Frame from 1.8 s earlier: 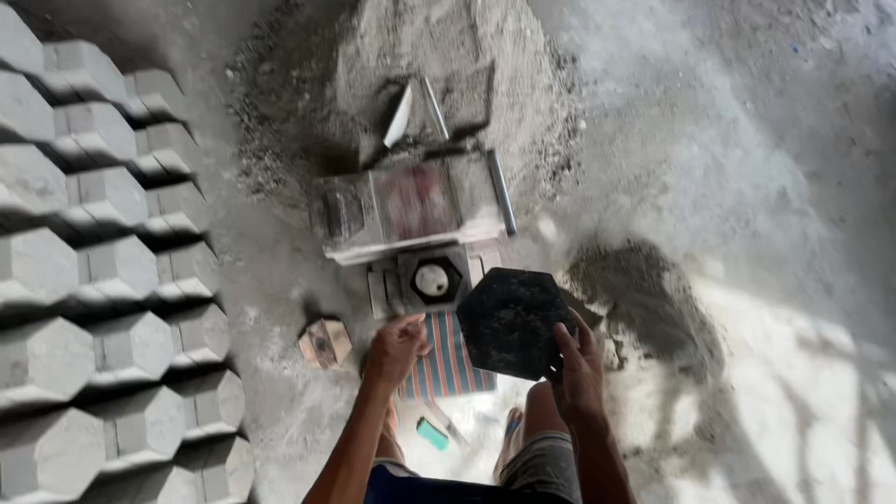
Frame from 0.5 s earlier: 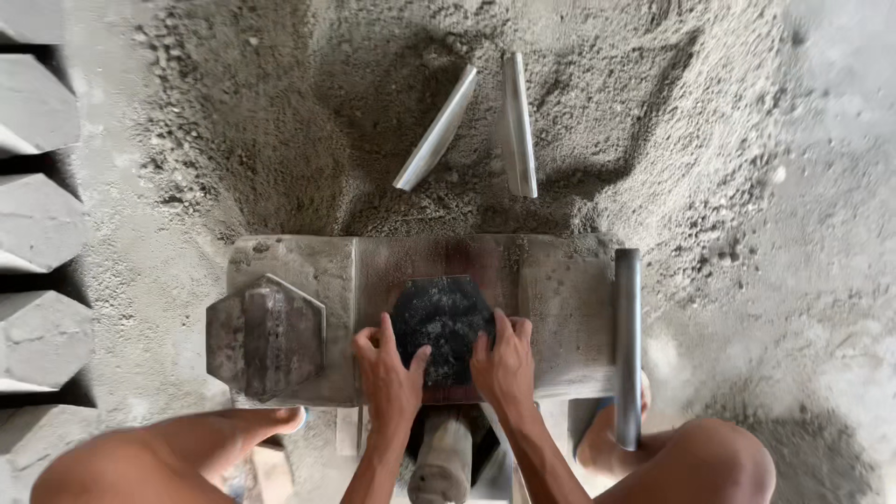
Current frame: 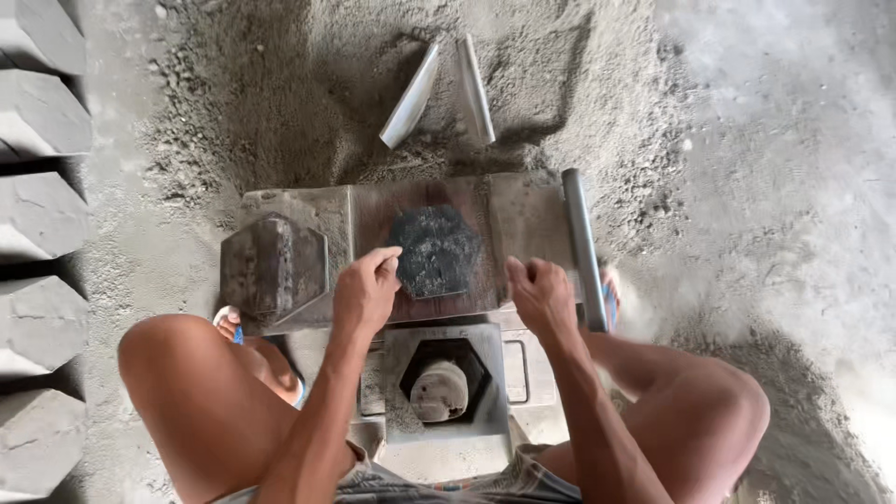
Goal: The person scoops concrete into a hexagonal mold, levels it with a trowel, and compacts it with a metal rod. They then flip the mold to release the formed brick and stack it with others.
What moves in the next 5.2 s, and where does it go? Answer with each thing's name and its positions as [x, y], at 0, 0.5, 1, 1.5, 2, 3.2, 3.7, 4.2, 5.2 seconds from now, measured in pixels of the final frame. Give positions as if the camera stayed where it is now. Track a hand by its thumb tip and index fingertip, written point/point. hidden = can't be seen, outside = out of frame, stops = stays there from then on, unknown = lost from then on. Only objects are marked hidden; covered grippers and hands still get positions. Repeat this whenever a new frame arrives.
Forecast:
steel hexagonal mold with handles: [444, 384] [444, 384] [450, 389] [447, 321] [427, 236] hidden [432, 248] stops
metal scraper blade: [410, 95] [410, 95] [410, 95] [410, 95] [410, 95] outside [397, 39] [386, 93] [381, 129]
metal scraper blade: [475, 90] [475, 90] [475, 90] [475, 90] [475, 90] outside [484, 39] [483, 99] [448, 165]
left hand: [397, 266]/[406, 261] [359, 370]/[360, 376] [360, 389]/[357, 396] [328, 325]/[323, 327] [333, 216]/[317, 203] outside [386, 68]/[388, 63] [385, 120]/[389, 120] [374, 166]/[368, 158]
right hand: [507, 275]/[518, 301] [522, 370]/[526, 369] [532, 363]/[533, 370] [561, 282]/[551, 302] [528, 205]/[523, 222] outside [486, 50]/[485, 43] [477, 98]/[485, 107] [454, 159]/[436, 159]

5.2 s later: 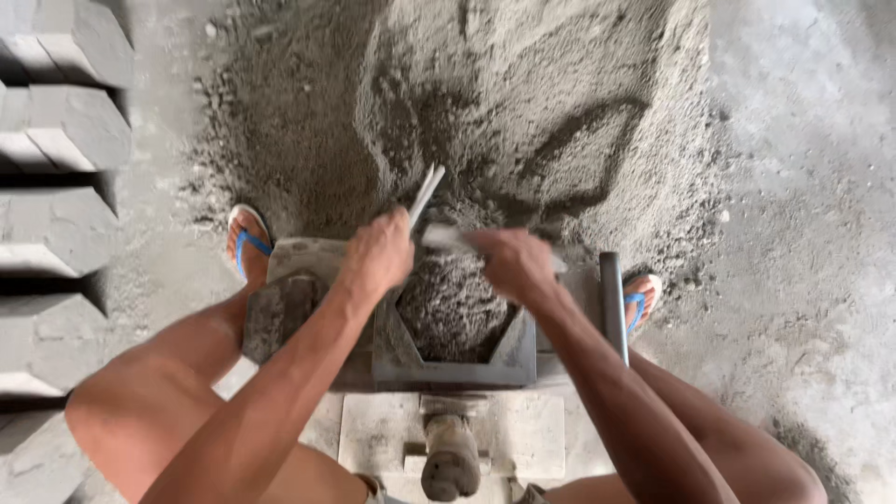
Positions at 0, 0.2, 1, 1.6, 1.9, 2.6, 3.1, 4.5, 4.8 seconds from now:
metal scraper blade: [419, 207] [432, 230] [395, 185] [383, 185] [430, 246] [471, 257] [447, 163] [468, 155] [468, 155]
metal scraper blade: [483, 246] [489, 269] [492, 258] [447, 208] [492, 261] [475, 362] [578, 202] [529, 148] [529, 148]
left hand: [409, 248]/[402, 235] [414, 282]/[410, 265] [385, 228]/[388, 206] [389, 232]/[378, 211] [409, 297]/[412, 265] [432, 278]/[462, 264] [416, 194]/[436, 170] [343, 274]/[347, 279] [162, 295]/[174, 291]
right hand: [492, 254]/[474, 250] [491, 275]/[462, 266] [520, 267]/[514, 253] [474, 212]/[457, 209] [530, 298]/[507, 270] [510, 347]/[485, 343] [586, 222]/[594, 227] [552, 317]/[559, 310] [346, 259]/[369, 260]

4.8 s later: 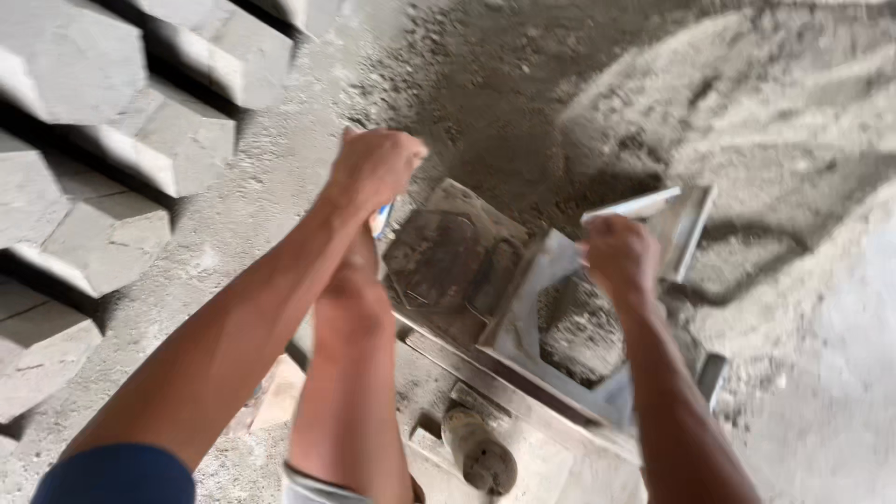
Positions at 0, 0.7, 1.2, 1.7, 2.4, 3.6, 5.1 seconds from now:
wooden hexagonal tamper: [277, 392] [280, 347] [651, 229] [709, 338] [692, 341] [688, 349] [670, 352]
metal rod: [708, 381] [708, 381] [708, 381] [726, 434] [866, 442] [603, 413] [655, 413]
left hand: [412, 176]/[416, 179] [279, 351]/[263, 323] [609, 238]/[594, 187] [736, 377]/[705, 323] [675, 384]/[689, 338] [611, 343]/[617, 313] [645, 380]/[655, 336]
right hand: [587, 240]/[587, 252] [246, 243]/[263, 268] [683, 402]/[676, 413] [721, 420]/[738, 424] [893, 408]/[865, 406] [651, 378]/[608, 407] [737, 434]/[723, 421]

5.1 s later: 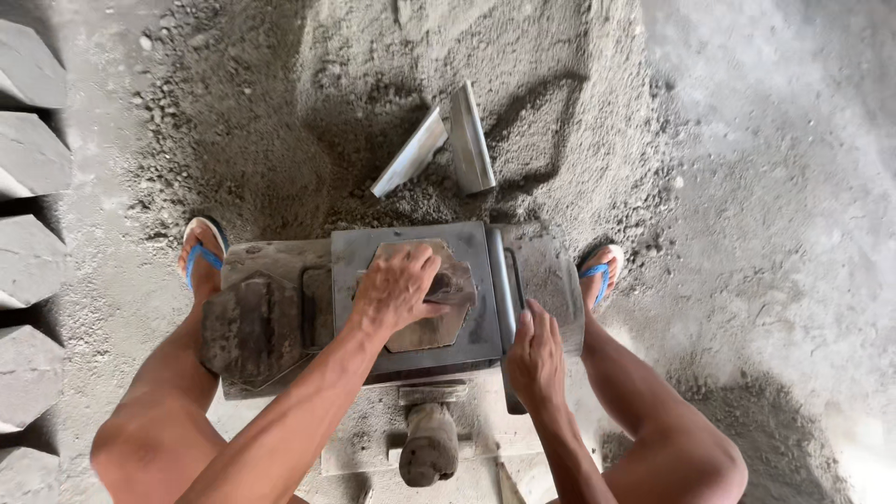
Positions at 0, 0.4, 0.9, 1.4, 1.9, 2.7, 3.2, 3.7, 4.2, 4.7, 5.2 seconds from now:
wooden hexagonal tamper: [420, 294] [251, 256] [288, 492] [252, 496] stops
flat rectangular trowel: hidden hidden hidden hidden hidden outside outside outside outside [537, 312] [436, 204]
left hand: [446, 317]/[427, 276] [212, 324]/[177, 274] outside [144, 339]/[124, 302] [437, 268]/[405, 234] outside outside outside [845, 390]/[849, 373] [377, 290]/[369, 262] [312, 298]/[323, 261]
right hand: [524, 317]/[527, 304] [183, 311]/[199, 266] outside [386, 363]/[409, 331] [592, 296]/[586, 275] outside outside outside outside [544, 346]/[565, 331] [480, 206]/[472, 194]

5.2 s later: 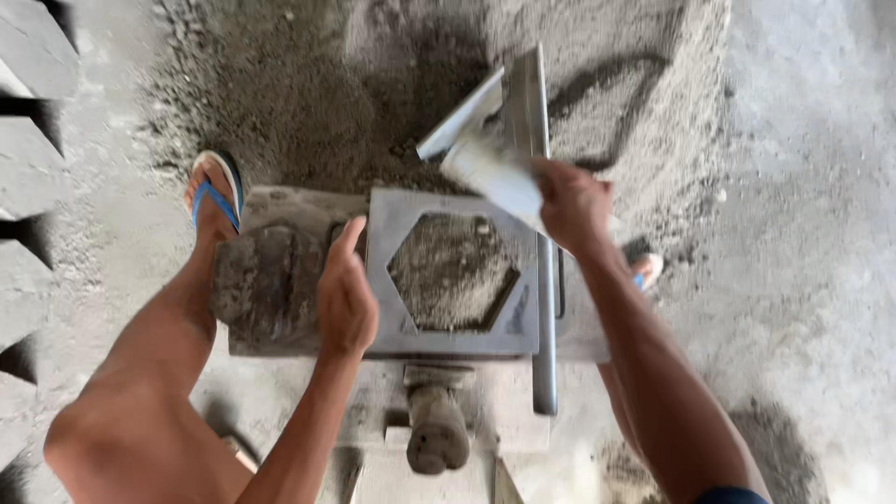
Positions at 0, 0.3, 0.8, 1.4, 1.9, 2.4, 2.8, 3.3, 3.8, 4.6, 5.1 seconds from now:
flat rectangular trowel: [507, 185] [446, 265] [425, 258] [540, 230] [395, 311] [549, 259] outside outside outside stops
left hand: [351, 268]/[364, 229] [316, 272]/[337, 233] [325, 264]/[340, 225] [383, 275]/[387, 237] [274, 284]/[293, 238] [415, 286]/[432, 241] outside [852, 478]/[833, 460] [761, 385]/[747, 375] [306, 280]/[258, 292] [289, 289]/[246, 286]
right hand: [540, 195]/[531, 181] [478, 250]/[463, 244] [447, 284]/[456, 241] [546, 255]/[555, 240] [438, 331]/[454, 320] [574, 280]/[592, 272] outside outside/[801, 499] [781, 415]/[741, 389] [384, 322]/[359, 298] [600, 340]/[605, 330]

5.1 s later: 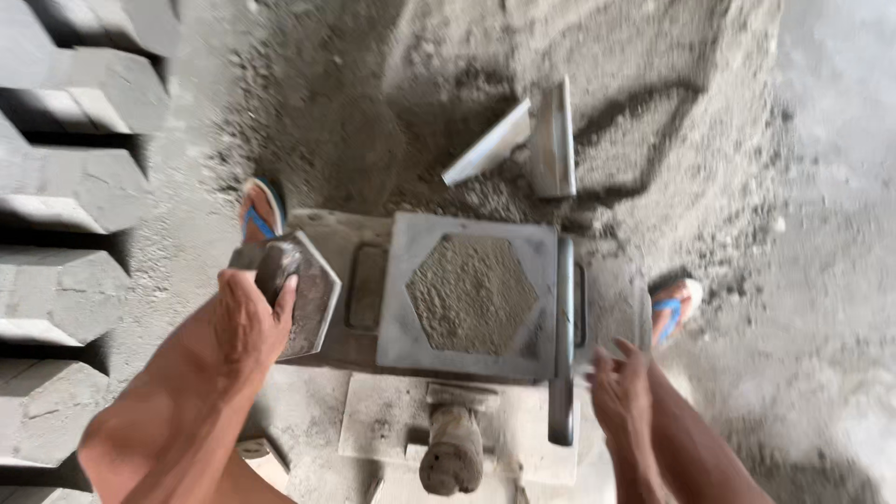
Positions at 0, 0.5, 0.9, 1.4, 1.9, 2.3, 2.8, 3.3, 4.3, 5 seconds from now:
metal rod: [563, 340] [562, 342] [561, 341] [557, 371] [546, 300] [478, 361] [493, 337] [512, 352] [496, 365] [483, 379]
dark metal hexagonal press lid: [284, 294] [468, 301] [468, 301] [462, 302] [466, 295] stops
left hand: [299, 295]/[261, 291] [504, 327]/[483, 286] [501, 324]/[483, 287] [507, 328]/[499, 261] [462, 370]/[438, 266] [451, 373]/[427, 270] [455, 369]/[429, 267] [464, 376]/[437, 268] stops
right hand: [600, 357]/[610, 348] [586, 350]/[569, 352] [582, 345]/[567, 350] [585, 367]/[589, 347] [518, 320]/[538, 311] [471, 309]/[465, 352] [469, 314]/[476, 357] [503, 304]/[485, 342] [479, 328]/[473, 368] [461, 349]/[465, 382]

